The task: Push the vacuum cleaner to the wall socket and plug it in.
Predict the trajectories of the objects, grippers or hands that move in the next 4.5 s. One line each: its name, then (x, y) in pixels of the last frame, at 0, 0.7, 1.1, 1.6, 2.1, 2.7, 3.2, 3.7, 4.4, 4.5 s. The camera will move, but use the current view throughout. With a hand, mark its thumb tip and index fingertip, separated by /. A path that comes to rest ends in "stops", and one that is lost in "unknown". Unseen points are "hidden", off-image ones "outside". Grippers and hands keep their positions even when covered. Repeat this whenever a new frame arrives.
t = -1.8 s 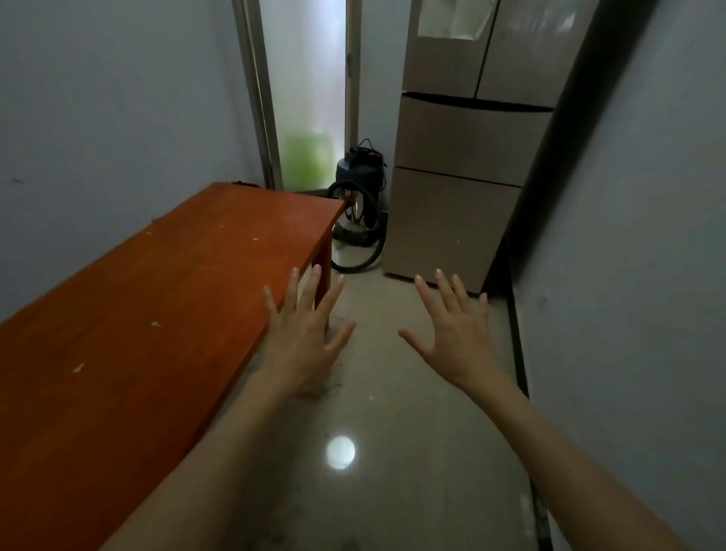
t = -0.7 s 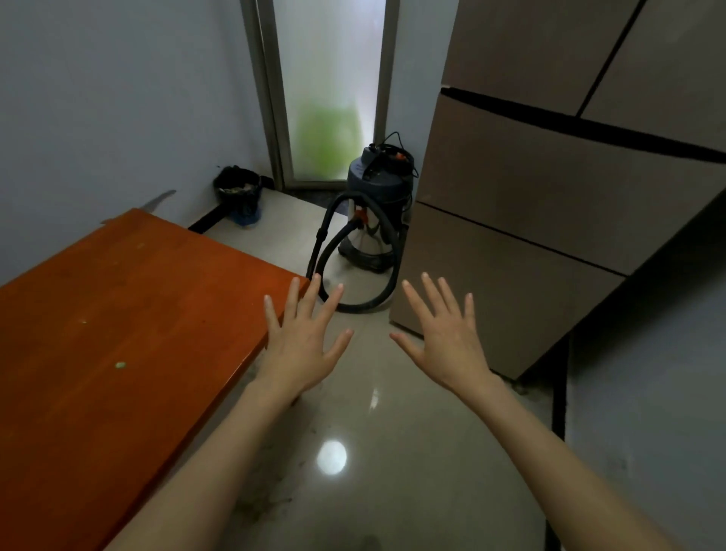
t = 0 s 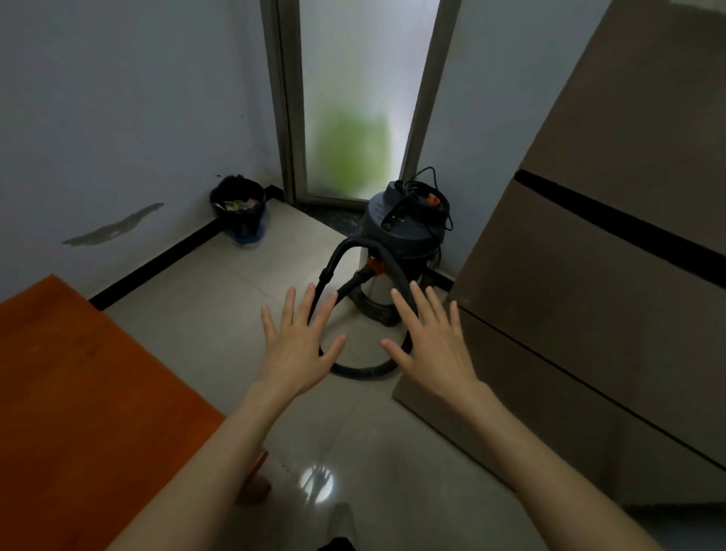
gray canister vacuum cleaner: (400, 241) (400, 241) (400, 241) (407, 254) (407, 257) (380, 277) (342, 300) (317, 308) (320, 314) (319, 320)
black power cord with plug: (420, 199) (420, 199) (420, 199) (420, 199) (421, 200) (393, 220) (350, 245) (325, 252) (326, 260) (327, 265)
black vacuum hose with orange-trimmed brush head: (326, 276) (326, 276) (326, 276) (326, 276) (331, 250) (312, 261) (276, 265) (264, 265) (271, 265) (277, 267)
left hand: (345, 330)/(332, 284) (359, 195)/(349, 172) (373, 188)/(371, 171) (377, 188)/(387, 179) (392, 201)/(403, 194) (359, 215)/(375, 210) (320, 232)/(340, 233) (308, 229)/(322, 235) (319, 244)/(333, 248) (322, 247)/(336, 253)
right hand: (381, 335)/(396, 282) (386, 192)/(399, 170) (396, 178)/(414, 167) (400, 196)/(408, 208) (406, 201)/(403, 222) (374, 216)/(366, 235) (330, 229)/(321, 248) (308, 239)/(301, 249) (315, 245)/(303, 243) (317, 251)/(306, 248)

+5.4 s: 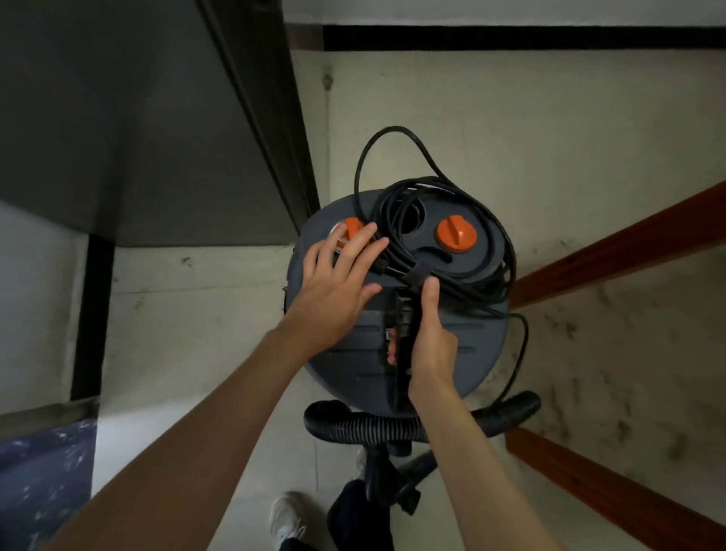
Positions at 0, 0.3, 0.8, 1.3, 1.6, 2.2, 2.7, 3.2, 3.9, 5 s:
gray canister vacuum cleaner: (397, 301) (413, 268) (424, 283) (438, 236) (438, 178) (439, 69) outside outside outside outside
black power cord with plug: (431, 242) (449, 187) (463, 195) (489, 146) (491, 77) outside outside outside outside outside
black vacuum hose with orange-trimmed brush head: (340, 425) (370, 396) (364, 384) (375, 340) (377, 279) (383, 134) (399, 45) (403, 11) (445, 14) (445, 14)
left hand: (378, 280)/(379, 237) (401, 249)/(396, 206) (409, 252)/(411, 211) (430, 195)/(438, 156) (430, 129)/(432, 92) outside outside outside outside outside
right hand: (430, 277)/(389, 328) (463, 227)/(420, 290) (466, 248)/(429, 295) (485, 184)/(445, 232) (483, 105)/(445, 163) outside/(449, 24) outside outside outside outside

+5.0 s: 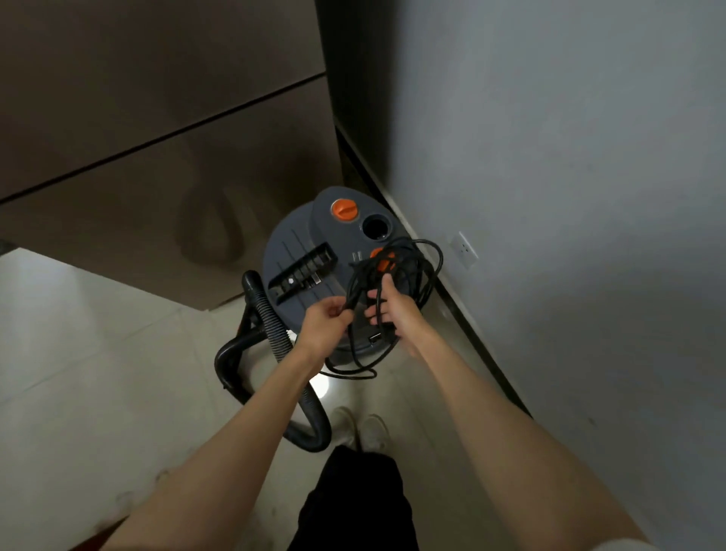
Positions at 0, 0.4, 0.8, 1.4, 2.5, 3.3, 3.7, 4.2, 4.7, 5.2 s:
black power cord with plug: (391, 284) (375, 287) (362, 292) (375, 288) (604, 296) (608, 226) outside outside (608, 197) (470, 259)
left hand: (350, 313)/(357, 305) (331, 296)/(337, 301) (318, 293)/(320, 290) (329, 291)/(325, 286) (441, 261)/(431, 265) (481, 339)/(486, 343) (481, 328)/(479, 341) (665, 319)/(657, 330) (476, 340)/(480, 347) (434, 274)/(425, 253)
right hand: (390, 276)/(367, 296) (380, 289)/(373, 304) (370, 276)/(386, 289) (363, 301)/(375, 302) (588, 308)/(593, 306) (603, 240)/(583, 218) (720, 131)/(700, 156) outside (575, 210)/(575, 214) (465, 263)/(458, 267)

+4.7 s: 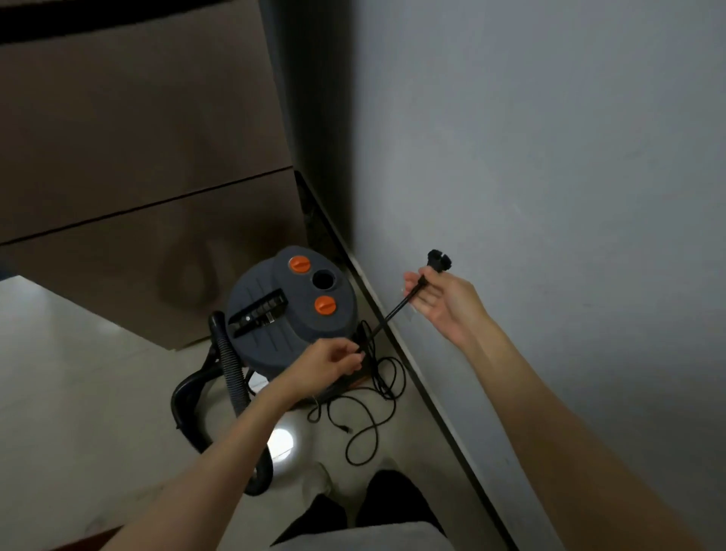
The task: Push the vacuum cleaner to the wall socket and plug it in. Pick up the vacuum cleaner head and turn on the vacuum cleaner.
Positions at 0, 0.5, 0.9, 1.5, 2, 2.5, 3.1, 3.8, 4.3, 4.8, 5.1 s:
black power cord with plug: (437, 264) (398, 310) (398, 308) (399, 305) (402, 305) (405, 304) (406, 303) (398, 303) stops
black vacuum hose with orange-trimmed brush head: (218, 341) (218, 341) (218, 341) (218, 341) (218, 341) (218, 341) (218, 341) (218, 341) (218, 341) (207, 324) (207, 323)
left hand: (362, 356)/(365, 362) (365, 319)/(361, 302) (361, 295)/(353, 270) (361, 289)/(349, 270) (360, 290)/(348, 271) (360, 291)/(348, 272) (357, 292)/(347, 273) (323, 302)/(324, 296) (215, 352)/(204, 352) (219, 338)/(210, 346) (225, 341)/(230, 356)
right hand: (422, 271)/(418, 273) (395, 313)/(389, 315) (394, 308)/(386, 312) (394, 307)/(390, 307) (398, 305)/(393, 305) (401, 306)/(397, 304) (404, 303)/(398, 300) (341, 287)/(340, 275) (253, 320)/(249, 301) (256, 324)/(253, 299) (256, 325)/(254, 299)

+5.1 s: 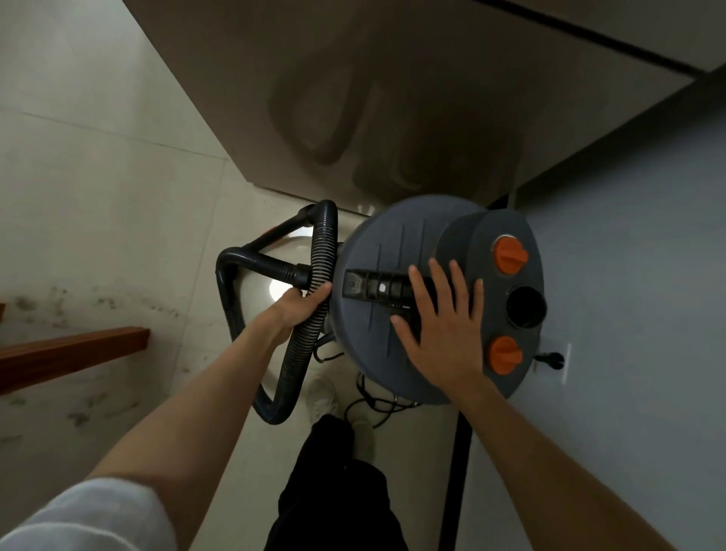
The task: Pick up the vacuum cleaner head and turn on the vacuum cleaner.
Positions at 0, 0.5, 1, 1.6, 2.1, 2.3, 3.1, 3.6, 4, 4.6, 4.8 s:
black vacuum hose with orange-trimmed brush head: (322, 233) (307, 257) (329, 287) hidden outside hidden outside outside outside outside (310, 456)
left hand: (333, 282)/(323, 295) (320, 295)/(328, 303) (316, 531)/(318, 467) outside outside outside (92, 519)/(155, 439) (137, 496)/(135, 471) outside (297, 470)/(336, 473) (297, 374)/(341, 398)
right hand: (397, 311)/(416, 266) (400, 291)/(409, 260) (311, 260)/(295, 278) outside outside outside outside outside outside (468, 443)/(456, 430) (514, 371)/(514, 348)

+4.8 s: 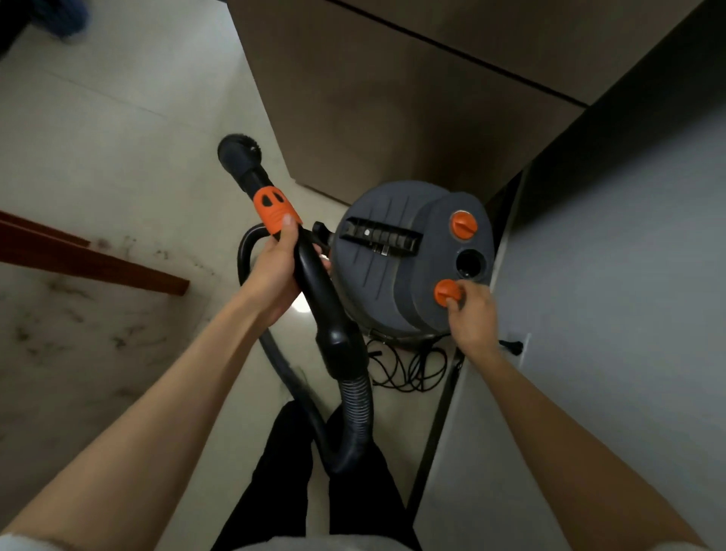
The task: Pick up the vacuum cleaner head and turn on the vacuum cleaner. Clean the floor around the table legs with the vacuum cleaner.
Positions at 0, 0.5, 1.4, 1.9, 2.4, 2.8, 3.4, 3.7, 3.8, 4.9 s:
black vacuum hose with orange-trimmed brush head: (289, 236) (329, 246) (317, 239) (304, 232) (195, 269) (83, 433) (108, 386) (165, 340) (183, 339) (229, 304)
left hand: (292, 213)/(313, 235) (333, 230)/(348, 245) (321, 226)/(334, 239) (311, 217)/(325, 230) (203, 258)/(233, 255) (101, 410)/(134, 409) (121, 366)/(139, 376) (155, 336)/(173, 334) (175, 335)/(189, 333) (227, 298)/(234, 302)
right hand: (449, 300)/(455, 288) (448, 287)/(451, 289) (463, 216)/(470, 215) (422, 219)/(424, 221) (254, 327)/(279, 300) (169, 475)/(184, 440) (141, 412)/(155, 401) (185, 361)/(198, 358) (197, 354)/(211, 352) (231, 306)/(247, 311)

